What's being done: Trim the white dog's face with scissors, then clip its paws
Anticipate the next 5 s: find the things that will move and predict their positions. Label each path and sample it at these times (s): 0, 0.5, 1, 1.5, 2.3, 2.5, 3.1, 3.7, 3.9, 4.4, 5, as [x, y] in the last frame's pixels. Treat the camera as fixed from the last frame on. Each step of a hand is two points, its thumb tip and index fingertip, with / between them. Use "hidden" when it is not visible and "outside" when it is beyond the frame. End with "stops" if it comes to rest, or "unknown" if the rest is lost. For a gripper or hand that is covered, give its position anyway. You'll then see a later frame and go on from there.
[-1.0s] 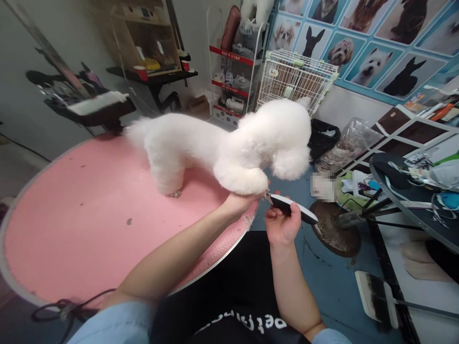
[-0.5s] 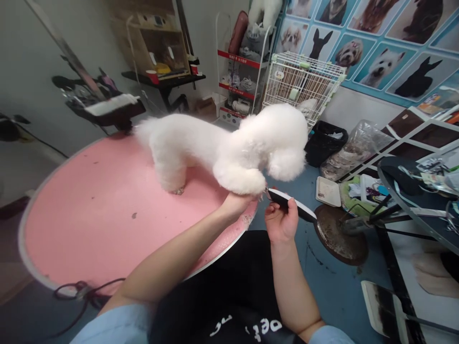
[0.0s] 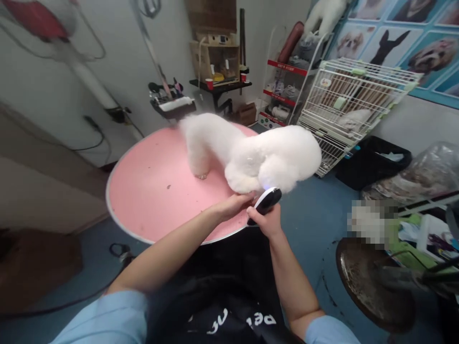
white and black electric clipper: [266, 203] [254, 224] [237, 232] [272, 219] [278, 224] [282, 231] [272, 261] [266, 265] [261, 263] [257, 223] [214, 229]
fluffy white dog: [247, 155] [243, 161] [231, 160] [233, 152] [242, 160] [242, 160] [248, 159] [251, 160] [250, 158] [245, 158] [232, 158]
left hand: [261, 193]/[264, 201] [247, 183]/[255, 186] [236, 186]/[226, 192] [237, 186]/[235, 185] [244, 179]/[240, 183] [247, 182]/[241, 184] [255, 186]/[247, 190] [257, 188]/[250, 186] [257, 186]/[250, 187] [239, 193]/[233, 189] [237, 194]/[234, 200]
right hand: [246, 209]/[253, 208] [236, 229]/[239, 221] [233, 230]/[232, 225] [269, 214]/[263, 213] [276, 217]/[270, 214] [271, 225]/[273, 217] [250, 243]/[266, 232] [246, 242]/[260, 239] [241, 249]/[256, 238] [239, 229]/[243, 227] [222, 232]/[223, 224]

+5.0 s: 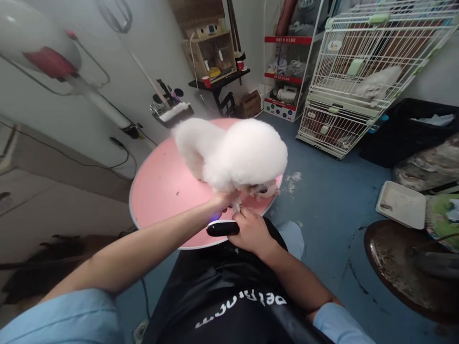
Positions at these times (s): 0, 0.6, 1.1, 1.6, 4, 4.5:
white and black electric clipper: [223, 227] [272, 207] [268, 201] [266, 200] [265, 199] [264, 206]
fluffy white dog: [231, 156] [234, 148] [233, 146] [229, 145] hidden [216, 146]
right hand: [232, 229]/[232, 222] [260, 206]/[263, 203] [254, 199]/[257, 197] [255, 198]/[256, 195] [253, 199]/[260, 197] [255, 201]/[255, 203]

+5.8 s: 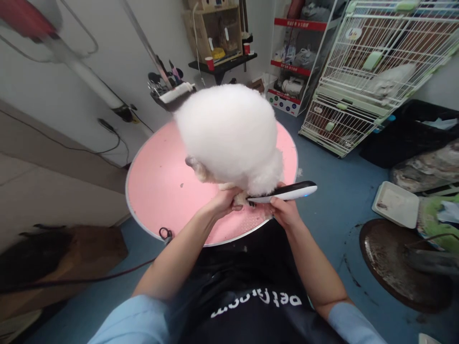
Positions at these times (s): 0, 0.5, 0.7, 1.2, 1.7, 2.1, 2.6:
fluffy white dog: [229, 139] [227, 144] [226, 144] [226, 143] [221, 143] [222, 143] [227, 142]

